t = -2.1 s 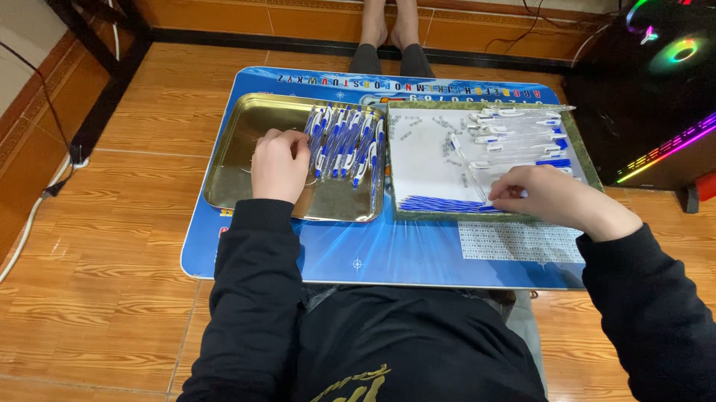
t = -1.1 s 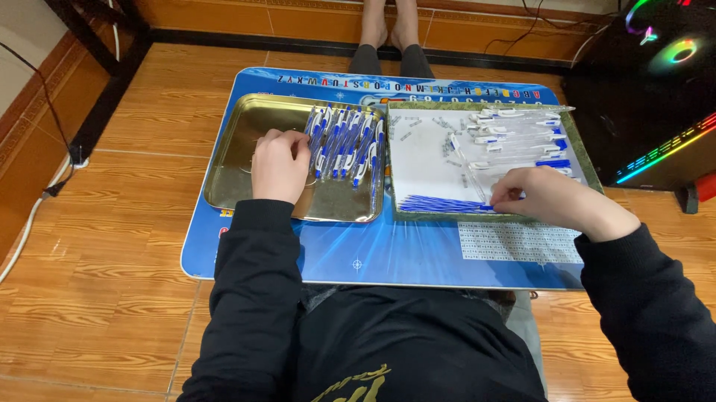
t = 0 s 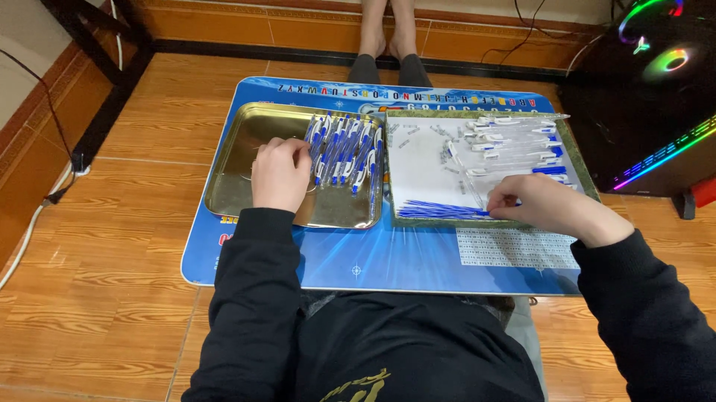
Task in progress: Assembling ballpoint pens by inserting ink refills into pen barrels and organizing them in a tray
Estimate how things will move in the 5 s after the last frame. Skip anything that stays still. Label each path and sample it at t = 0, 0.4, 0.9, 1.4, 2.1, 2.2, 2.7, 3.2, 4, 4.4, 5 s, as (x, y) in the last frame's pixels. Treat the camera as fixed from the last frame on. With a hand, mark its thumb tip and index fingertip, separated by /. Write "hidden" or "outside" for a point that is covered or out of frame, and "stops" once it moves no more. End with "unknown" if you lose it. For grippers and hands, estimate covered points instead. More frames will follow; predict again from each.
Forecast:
clear pen barrel with white clip: hidden hidden (485, 173) (489, 173) (400, 132) (387, 133) (389, 143) (409, 153) (406, 153) (391, 143) (390, 144)
left hand: (304, 149)/(307, 147) (328, 154)/(333, 150) (388, 181)/(393, 177) (388, 183)/(394, 181) (393, 150)/(401, 131) (382, 151)/(385, 133) (391, 156)/(392, 132) (408, 161)/(422, 135) (410, 155)/(425, 126) (393, 151)/(398, 122) (391, 152)/(400, 124)
right hand: (495, 214)/(492, 218) (484, 197)/(484, 193) (479, 182)/(477, 168) (483, 179)/(483, 171) (414, 152)/(411, 139) (401, 167)/(397, 149) (408, 161)/(408, 162) (429, 138)/(427, 124) (425, 136)/(424, 132) unknown

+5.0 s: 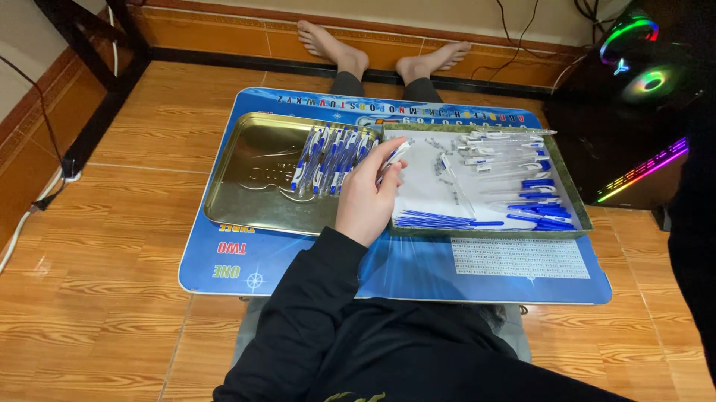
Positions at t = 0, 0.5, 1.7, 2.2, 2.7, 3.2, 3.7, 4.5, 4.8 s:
clear pen barrel with white clip: (394, 156) (394, 162) (398, 181) (408, 192) (415, 199) (408, 190) (376, 170) (380, 173) (382, 172)
blue ink refill: hidden (433, 217) (433, 175) (442, 188) (447, 195) (441, 183) hidden hidden hidden
left hand: (395, 164)/(404, 137) (395, 169)/(406, 144) (417, 178)/(419, 173) (426, 192)/(430, 185) (433, 197)/(433, 194) (426, 193)/(425, 182) (395, 162)/(397, 158) (397, 166)/(400, 162) (401, 166)/(403, 163)
right hand: (492, 48)/(480, 56) (416, 222)/(417, 211) (437, 175)/(428, 174) (447, 192)/(435, 192) (457, 197)/(446, 195) (452, 144)/(443, 158) (495, 172)/(496, 158) (531, 224)/(525, 222) (543, 222)/(540, 215)

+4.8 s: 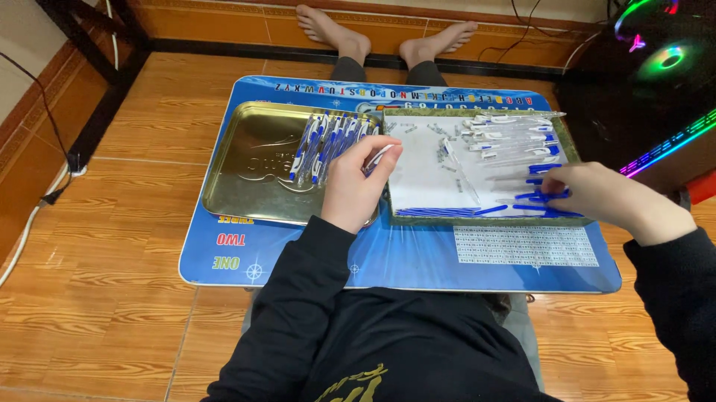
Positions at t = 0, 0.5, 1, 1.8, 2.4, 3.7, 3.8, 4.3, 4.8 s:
clear pen barrel with white clip: (377, 157) (381, 163) (405, 181) (412, 180) (408, 177) (387, 148) (380, 135) (296, 128) (292, 127)
pen front section with blue grip: (541, 195) (544, 187) (452, 143) (453, 162) (445, 156) hidden hidden hidden hidden
left hand: (396, 150)/(400, 148) (402, 156)/(406, 154) (439, 170)/(452, 158) (436, 172)/(446, 167) (430, 165)/(437, 157) (393, 145)/(404, 129) (385, 134)/(389, 113) (301, 112)/(309, 93) (290, 88)/(302, 83)
right hand: (548, 206)/(545, 199) (549, 196)/(544, 192) (470, 132)/(481, 134) (463, 150)/(474, 146) (454, 152)/(454, 151) (450, 171)/(438, 174) stops

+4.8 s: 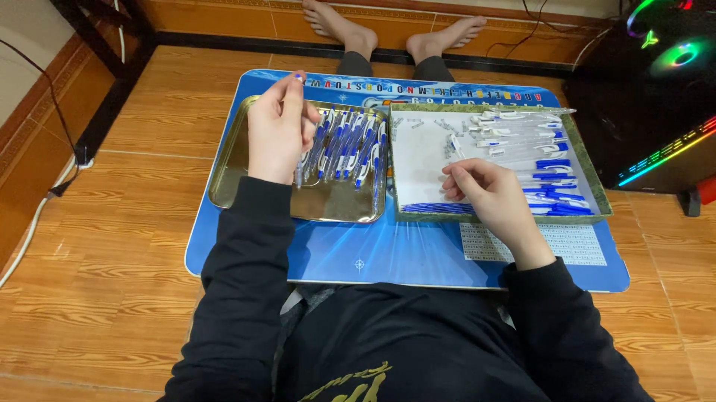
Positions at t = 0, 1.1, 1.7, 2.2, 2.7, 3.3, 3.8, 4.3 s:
clear pen barrel with white clip: (299, 121) (291, 129) (307, 129) (302, 135) stops
clear pen barrel with white clip: hidden hidden hidden hidden (505, 151) (503, 146) (490, 130) (334, 128)
left hand: (297, 81)/(309, 77) (291, 135)/(293, 130) (316, 132)/(317, 127) (348, 141)/(353, 134) (371, 157)/(378, 151) (373, 158)/(381, 154) (382, 149)/(391, 159) (349, 122)/(362, 126)
right hand: (455, 171)/(443, 172) (453, 173)/(442, 176) (450, 177)/(438, 179) (496, 163)/(497, 141) (497, 155)/(499, 145) (496, 156)/(492, 143) (472, 131)/(483, 120) (397, 147)/(391, 136)

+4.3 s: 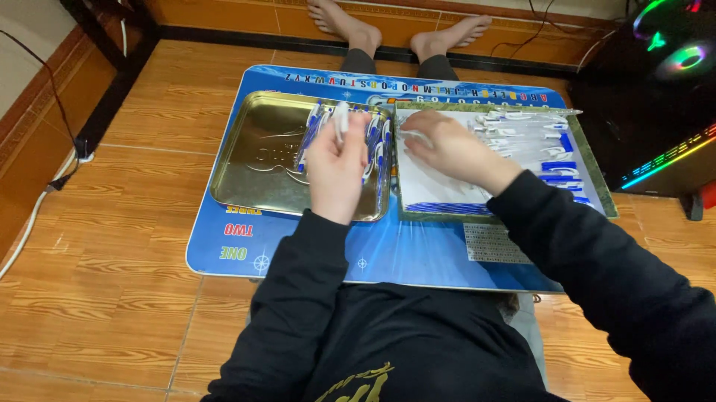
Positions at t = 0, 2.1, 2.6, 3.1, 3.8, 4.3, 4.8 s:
clear pen barrel with white clip: (341, 123) (366, 134) (382, 147) (384, 148) (384, 145) (389, 143) (391, 144)
left hand: (358, 117)/(370, 121) (380, 117)/(389, 124) (401, 145)/(388, 149) (400, 146)/(387, 151) (395, 146)/(391, 142) (398, 142)/(399, 136) (403, 143)/(402, 137)
right hand: (404, 144)/(397, 132) outside (395, 127)/(387, 112) (402, 136)/(399, 131) (424, 126)/(414, 123) (422, 127)/(420, 126) (426, 125)/(428, 126)

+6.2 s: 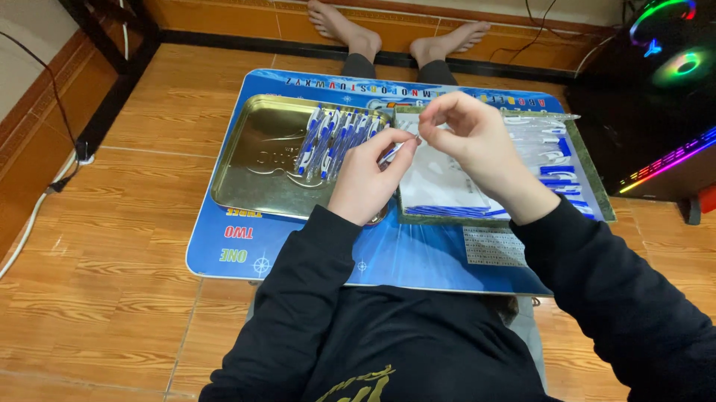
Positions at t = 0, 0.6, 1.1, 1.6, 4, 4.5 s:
clear pen barrel with white clip: (393, 153) (379, 150) (387, 157) (399, 167) (414, 170) (421, 170)
blue ink refill: hidden hidden (443, 202) (443, 159) hidden hidden
left hand: (412, 143)/(419, 140) (400, 135)/(410, 133) (411, 147)/(416, 141) (422, 161)/(426, 157) (437, 162)/(445, 145) (444, 164)/(451, 157)
right hand: (419, 129)/(422, 111) (440, 211)/(441, 197) (441, 207)/(437, 204) (457, 155)/(445, 151) unknown

